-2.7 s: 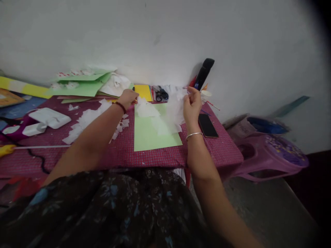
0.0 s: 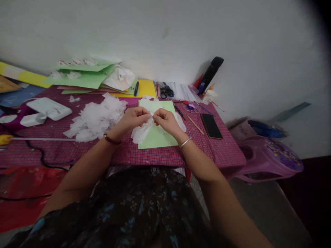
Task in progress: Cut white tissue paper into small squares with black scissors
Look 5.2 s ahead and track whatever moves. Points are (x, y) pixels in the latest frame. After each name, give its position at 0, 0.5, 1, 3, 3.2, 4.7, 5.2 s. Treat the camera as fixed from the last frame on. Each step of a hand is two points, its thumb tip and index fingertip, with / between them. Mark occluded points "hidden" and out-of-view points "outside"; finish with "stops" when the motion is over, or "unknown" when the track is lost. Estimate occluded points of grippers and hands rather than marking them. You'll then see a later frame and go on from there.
white tissue paper sheet: (144, 130) (143, 130) (143, 131) (151, 117) (151, 121) (152, 125) (157, 119)
right hand: (153, 117)/(156, 119) (152, 118)/(154, 121) (149, 120)/(151, 122) (159, 113)/(159, 115) (155, 115)/(155, 112) (154, 117)/(156, 116) (160, 108)/(161, 109)

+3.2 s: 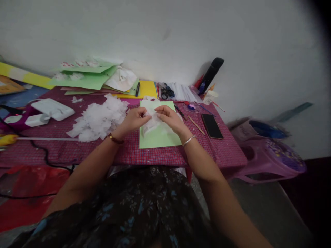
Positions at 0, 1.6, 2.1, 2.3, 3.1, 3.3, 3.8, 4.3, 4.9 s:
white tissue paper sheet: (152, 121) (153, 125) (158, 119) (155, 120) (150, 128) stops
right hand: (156, 115)/(156, 112) (155, 117)/(158, 117) (161, 108)/(162, 109) (160, 110)/(160, 108) (157, 114)/(157, 115) (154, 116)/(153, 116) (157, 116)/(155, 111) (157, 115)/(158, 118) (155, 115)/(158, 119)

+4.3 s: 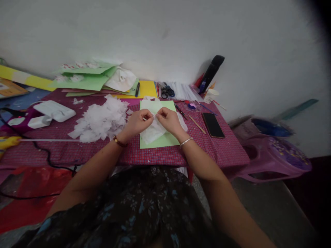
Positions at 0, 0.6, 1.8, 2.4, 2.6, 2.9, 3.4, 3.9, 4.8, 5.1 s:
white tissue paper sheet: (153, 130) (152, 128) (156, 117) (154, 117) (151, 122) (153, 128) (151, 120) (151, 123) (149, 122) (148, 127)
left hand: (153, 119)/(151, 121) (150, 116)/(149, 121) (145, 108)/(145, 107) (149, 112)/(147, 113) (149, 114)/(148, 115) (155, 119)/(155, 119) (153, 116)/(152, 111) (155, 118)/(151, 115) (150, 116)/(147, 116) (152, 115)/(149, 118)
right hand: (157, 115)/(158, 117) (155, 115)/(158, 118) (164, 108)/(165, 110) (168, 107)/(168, 105) (156, 113)/(156, 113) (154, 112)/(156, 117) (154, 114)/(153, 109) (153, 116)/(152, 106) (156, 110)/(156, 112) (154, 113)/(157, 116)

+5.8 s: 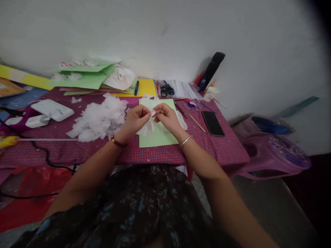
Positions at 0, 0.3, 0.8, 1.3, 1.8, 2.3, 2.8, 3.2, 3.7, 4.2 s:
white tissue paper sheet: (147, 126) (147, 126) (148, 129) (150, 128) (149, 130) (149, 131) stops
left hand: (151, 115)/(148, 116) (149, 114)/(147, 115) (152, 116)/(152, 119) (152, 115)/(151, 118) (152, 115)/(149, 121) (151, 118)/(148, 120) (153, 119)/(150, 117) (152, 120)/(150, 123) (150, 116)/(147, 116) (151, 120)/(148, 116)
right hand: (157, 115)/(155, 111) (153, 114)/(155, 114) (152, 114)/(154, 115) (155, 113)/(154, 115) (152, 117)/(153, 117) (151, 117)/(153, 117) (152, 118)/(153, 119) (152, 121)/(153, 120) (151, 122)/(151, 123) (152, 119)/(153, 120)

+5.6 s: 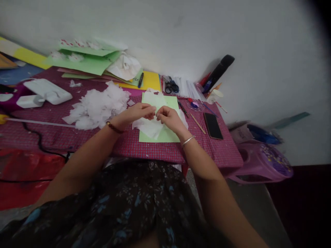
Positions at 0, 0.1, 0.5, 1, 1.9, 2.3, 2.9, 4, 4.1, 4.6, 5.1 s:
white tissue paper sheet: (148, 127) (149, 127) (148, 127) (155, 113) (156, 117) stops
left hand: (155, 110)/(154, 116) (156, 116)/(154, 117) (148, 116)/(147, 118) (155, 112)/(152, 113) stops
right hand: (156, 115)/(158, 116) (158, 115)/(159, 116) (159, 134)/(153, 133) (159, 110)/(162, 113) (158, 111)/(160, 113) (158, 112)/(159, 115) (160, 108)/(161, 112) (160, 114)/(158, 113) (158, 113)/(158, 112) (161, 113)/(159, 114) (156, 112)/(161, 115)

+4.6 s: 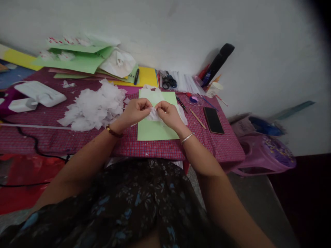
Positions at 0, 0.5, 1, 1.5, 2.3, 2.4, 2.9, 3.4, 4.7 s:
white tissue paper sheet: (153, 114) (153, 115) (154, 111) (154, 115) (153, 115) (153, 116) (153, 116) (151, 114) (160, 116)
left hand: (151, 111)/(150, 112) (152, 109)/(149, 112) (150, 108)/(148, 108) (155, 111)/(151, 110) (155, 111)/(151, 112) (155, 111)/(151, 112) (154, 112)/(150, 114) (152, 110)/(150, 112) (154, 105)/(153, 110)
right hand: (158, 111)/(156, 111) (153, 109)/(158, 112) (160, 107)/(160, 109) (159, 108)/(158, 111) (158, 109)/(157, 111) (158, 109)/(156, 111) (158, 110)/(156, 112) (155, 111)/(153, 111) (168, 95)/(168, 100)

